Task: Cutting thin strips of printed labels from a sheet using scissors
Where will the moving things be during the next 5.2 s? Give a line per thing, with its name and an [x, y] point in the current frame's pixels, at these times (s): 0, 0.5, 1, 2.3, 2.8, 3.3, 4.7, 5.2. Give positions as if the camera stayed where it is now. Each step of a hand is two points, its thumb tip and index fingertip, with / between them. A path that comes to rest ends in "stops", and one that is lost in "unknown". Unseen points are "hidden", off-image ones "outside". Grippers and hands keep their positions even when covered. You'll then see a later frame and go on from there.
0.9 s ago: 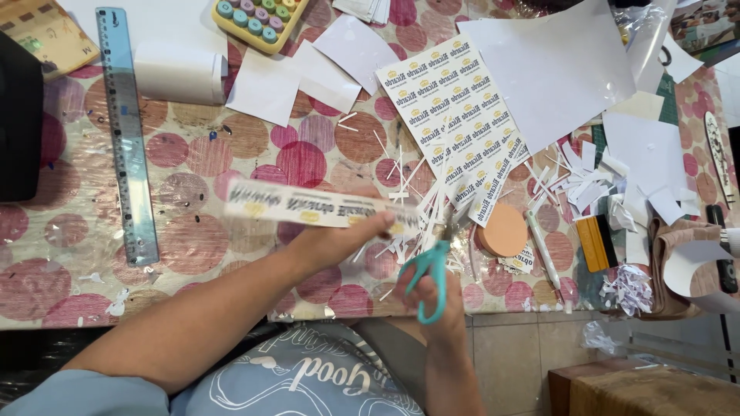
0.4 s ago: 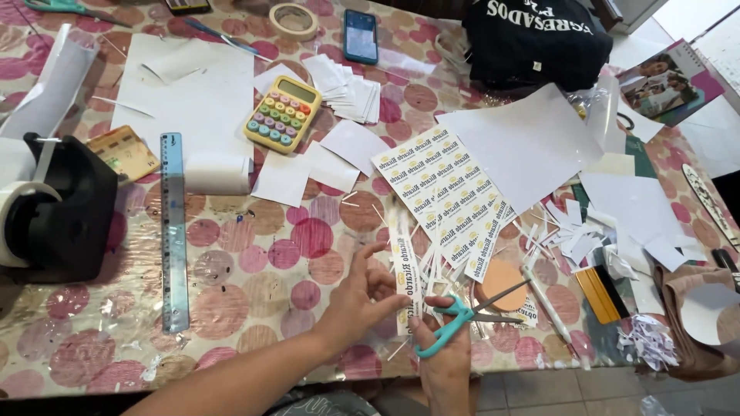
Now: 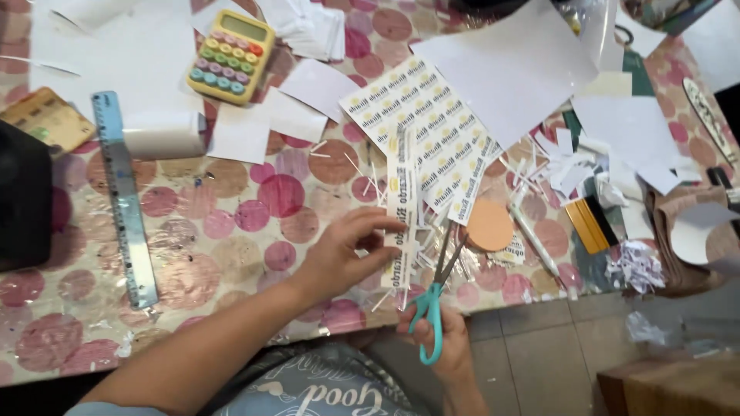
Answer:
teal-handled scissors: [436, 289] [419, 311] [419, 310] [417, 307] [416, 305] [417, 304] [422, 296] [424, 293]
printed label strip: [401, 206] [417, 204] [416, 206] [408, 202] [408, 200] [410, 208] [407, 230] [413, 244]
left hand: [396, 252]/[404, 230] [414, 260]/[423, 229] [410, 262]/[420, 228] [403, 262]/[412, 223] [401, 261]/[412, 221] [404, 267]/[416, 225] [402, 251]/[413, 222] [403, 265]/[413, 227]
right hand: [420, 324]/[407, 316] [404, 350]/[397, 357] [406, 348]/[401, 354] [404, 346]/[401, 354] [397, 340]/[400, 355] [396, 339]/[399, 354] [396, 327]/[396, 330] [399, 335]/[399, 327]

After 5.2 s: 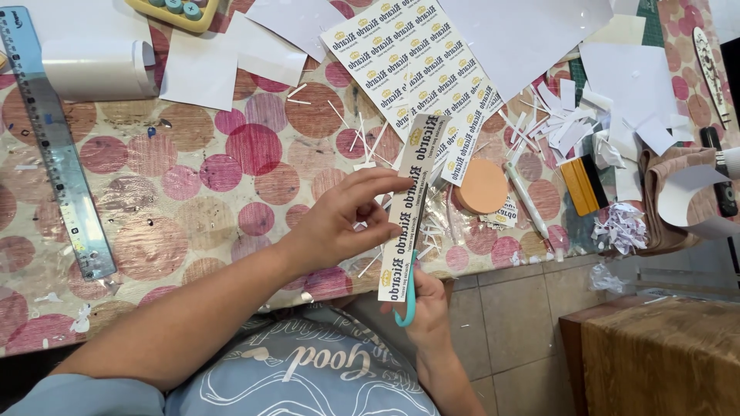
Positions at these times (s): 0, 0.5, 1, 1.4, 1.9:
teal-handled scissors: [413, 254] [422, 252] [429, 241] [434, 240] [430, 199]
printed label strip: [407, 206] [412, 221] [416, 231] [419, 239] [410, 220]
left hand: [395, 229]/[408, 187] [401, 243]/[417, 202] [403, 252]/[416, 206] [407, 258]/[421, 213] [397, 242]/[410, 193]
right hand: [387, 297]/[385, 288] [397, 283]/[389, 278] [394, 269]/[395, 273] [399, 261]/[402, 267] [387, 234]/[388, 241]

